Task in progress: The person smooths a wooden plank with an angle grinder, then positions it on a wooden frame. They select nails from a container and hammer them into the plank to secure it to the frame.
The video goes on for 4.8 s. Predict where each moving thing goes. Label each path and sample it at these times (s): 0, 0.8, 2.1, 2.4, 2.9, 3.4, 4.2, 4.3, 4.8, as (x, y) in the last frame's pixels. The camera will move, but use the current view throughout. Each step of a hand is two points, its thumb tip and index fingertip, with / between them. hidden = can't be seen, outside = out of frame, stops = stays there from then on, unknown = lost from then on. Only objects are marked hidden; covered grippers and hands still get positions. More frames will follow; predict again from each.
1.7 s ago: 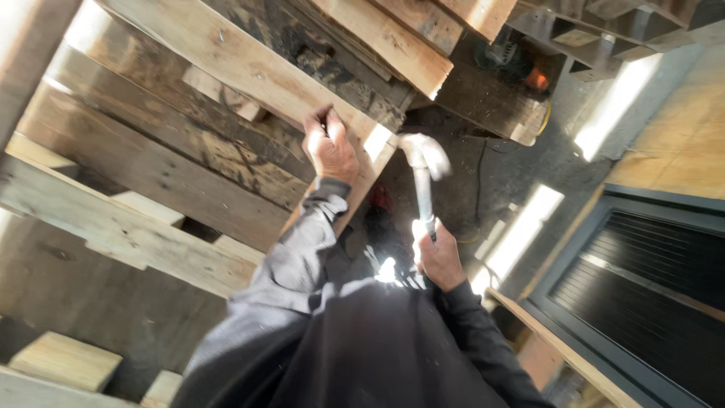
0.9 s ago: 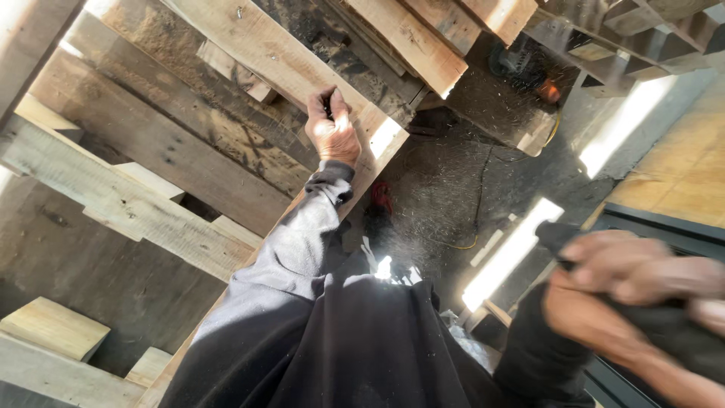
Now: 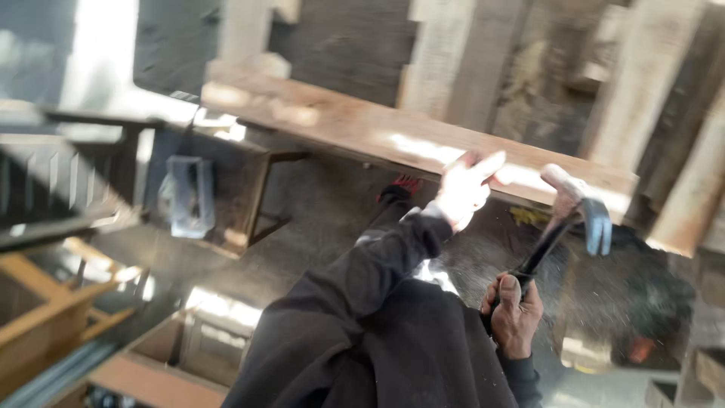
claw hammer: (546, 244) (345, 166) (295, 93) (315, 93) (325, 89) (316, 93) (323, 93) (332, 83) (335, 83)
left hand: (493, 162)/(493, 166) (248, 80)/(248, 78) (229, 89)/(236, 88) (248, 95)/(251, 98) (256, 97)/(256, 95) (246, 98)/(246, 93) (264, 97)/(261, 96) (265, 97)/(260, 101) (263, 94)/(255, 97)
right hand: (509, 276)/(500, 279) (335, 198)/(342, 209) (274, 141)/(297, 145) (317, 124)/(323, 148) (342, 99)/(325, 130) (331, 95)/(313, 125) (344, 84)/(317, 115) (352, 76)/(324, 106) (351, 78)/(325, 106)

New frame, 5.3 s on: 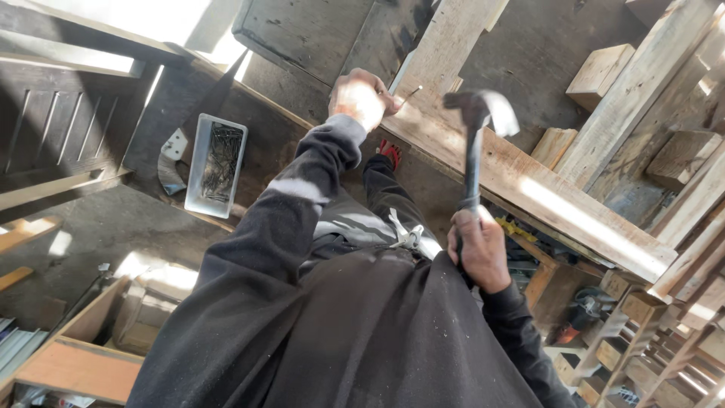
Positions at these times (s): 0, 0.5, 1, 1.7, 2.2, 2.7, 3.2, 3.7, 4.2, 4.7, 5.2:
claw hammer: (472, 170) (440, 180) (448, 151) (704, 229) (446, 161) (440, 251) (517, 296) (605, 182) (578, 190) (590, 185) (621, 261)
left hand: (402, 105)/(387, 107) (379, 68)/(370, 85) (366, 62)/(361, 77) (360, 62)/(359, 80) (361, 61)/(358, 77) (325, 87)/(328, 88) (457, 227)/(452, 210) (490, 193)/(471, 211) (497, 190)/(477, 203) (489, 202)/(472, 187) (497, 222)/(509, 170)
right hand: (464, 210)/(457, 221) (431, 214)/(432, 221) (453, 189)/(451, 197) (628, 264)/(614, 224) (442, 195)/(442, 198) (425, 284)/(420, 285) (490, 319)/(490, 322) (608, 191)/(586, 206) (587, 193)/(566, 209) (597, 193)/(575, 205) (584, 290)/(588, 282)

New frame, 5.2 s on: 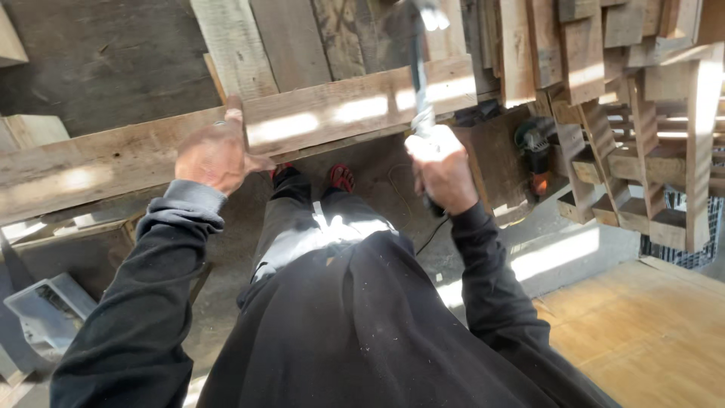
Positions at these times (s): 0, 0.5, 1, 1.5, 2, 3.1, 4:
claw hammer: (420, 91) (478, 100) (470, 93) (443, 84) (454, 84) (405, 152) (346, 163)
left hand: (272, 165)/(227, 108) (254, 140)/(245, 130) (257, 121)/(242, 121) (237, 84)/(235, 92) (180, 55)/(171, 82) (284, 91)/(266, 95) (290, 92)/(272, 98)
right hand: (414, 153)/(411, 142) (469, 148)/(465, 134) (456, 135)/(467, 138) (427, 128)/(436, 125) (438, 126)/(444, 126) (431, 172)/(434, 161) (394, 160)/(385, 147)

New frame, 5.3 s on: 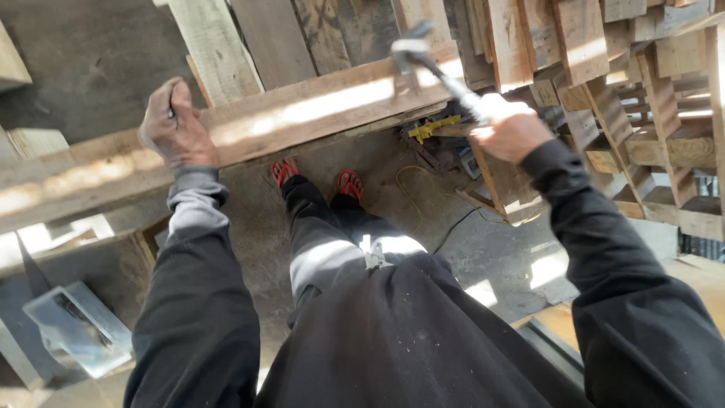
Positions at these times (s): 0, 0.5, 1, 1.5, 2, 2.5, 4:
claw hammer: (451, 85) (384, 151) (293, 222) (274, 216) (328, 202) (322, 201) (325, 190)
handful of nails: (172, 112) (179, 102) (215, 104) (227, 110) (253, 132) (263, 141) (202, 100)
left hand: (177, 80)/(178, 77) (178, 78)/(178, 91) (230, 86)/(221, 94) (237, 96)/(234, 96) (269, 129)/(269, 118) (282, 136)/(278, 132) (201, 80)/(195, 74)
right hand: (468, 132)/(478, 113) (400, 198)/(406, 188) (329, 249)/(329, 228) (295, 249)/(307, 227) (330, 243)/(329, 232) (318, 242)/(324, 247) (337, 220)/(339, 224)

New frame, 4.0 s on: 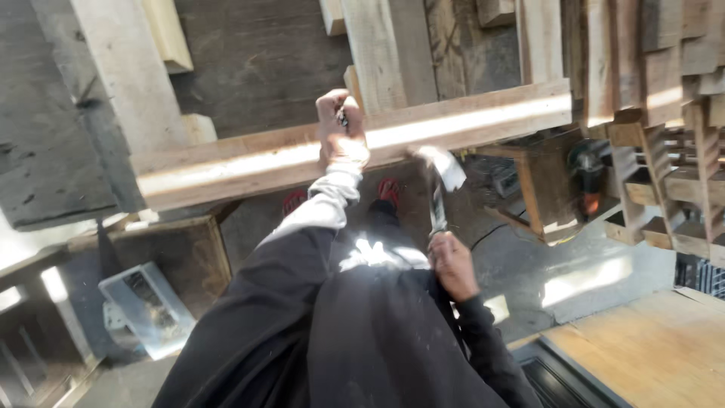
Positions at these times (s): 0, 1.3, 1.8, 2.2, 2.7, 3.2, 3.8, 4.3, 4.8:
claw hammer: (437, 204) (458, 64) (460, 55) stops
handful of nails: (342, 116) (301, 148) hidden hidden hidden hidden hidden hidden hidden
left hand: (346, 99)/(341, 93) (302, 126)/(303, 119) (296, 90)/(308, 103) outside outside outside outside outside outside
right hand: (439, 231)/(436, 235) (472, 111)/(480, 95) (490, 12)/outside outside outside outside outside outside outside

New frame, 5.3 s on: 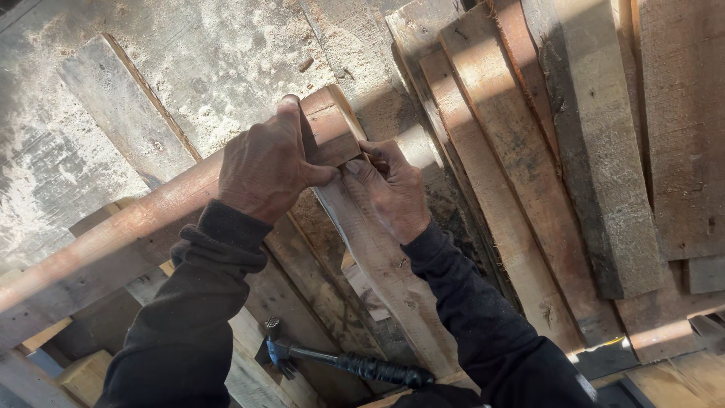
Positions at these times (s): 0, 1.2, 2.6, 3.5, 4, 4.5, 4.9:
claw hammer: (342, 362) (342, 362) (428, 264) (419, 214) (411, 193) (412, 185) outside
long reddish wooden plank: (153, 221) (132, 236) (126, 249) (142, 226) (143, 221) (155, 214) (147, 216)
handful of nails: hidden (280, 250) (263, 144) (299, 97) (332, 87) (337, 84) (234, 91)
single nail: hidden hidden hidden (321, 116) (337, 86) (340, 80) (338, 88)
left hand: (338, 173)/(297, 120) (245, 229)/(277, 215) (290, 134)/(294, 146) (330, 86)/(329, 84) (353, 80)/(352, 80) (344, 78)/(342, 71) (226, 76)/(231, 65)
right hand: (352, 167)/(356, 150) (370, 320)/(363, 299) (427, 311)/(430, 284) (423, 260)/(429, 258) (431, 251)/(430, 246) (434, 243)/(433, 236) outside/(590, 393)

